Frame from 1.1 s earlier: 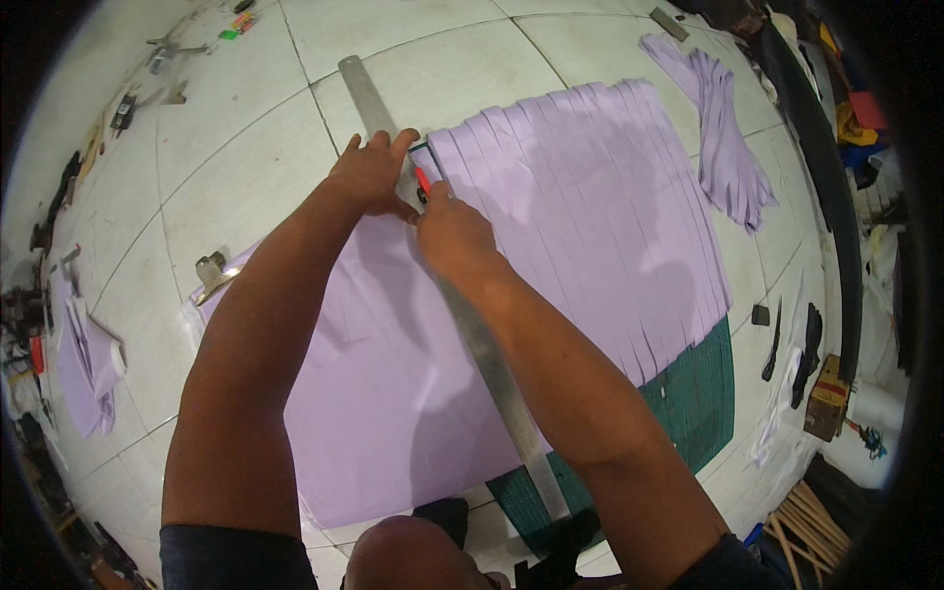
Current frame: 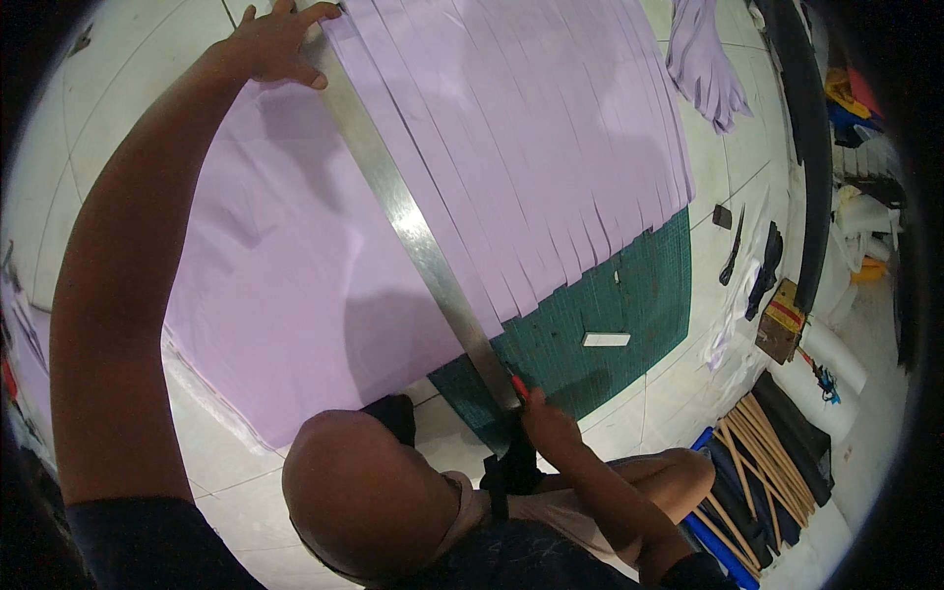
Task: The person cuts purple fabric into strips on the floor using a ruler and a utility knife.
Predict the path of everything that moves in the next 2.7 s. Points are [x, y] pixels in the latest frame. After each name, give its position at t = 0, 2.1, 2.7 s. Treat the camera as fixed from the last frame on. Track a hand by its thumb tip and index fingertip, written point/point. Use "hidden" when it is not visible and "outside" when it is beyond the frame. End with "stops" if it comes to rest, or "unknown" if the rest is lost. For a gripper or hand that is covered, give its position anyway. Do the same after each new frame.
long steel ruler: [398, 204] [397, 203] [383, 180]
red utility knife: [519, 388] [524, 390] [351, 63]
left hand: [313, 86]/[315, 23] [307, 89]/[330, 16] [320, 92]/outside
right hand: [529, 409]/[537, 403] [535, 419]/[545, 412] [356, 102]/[377, 96]

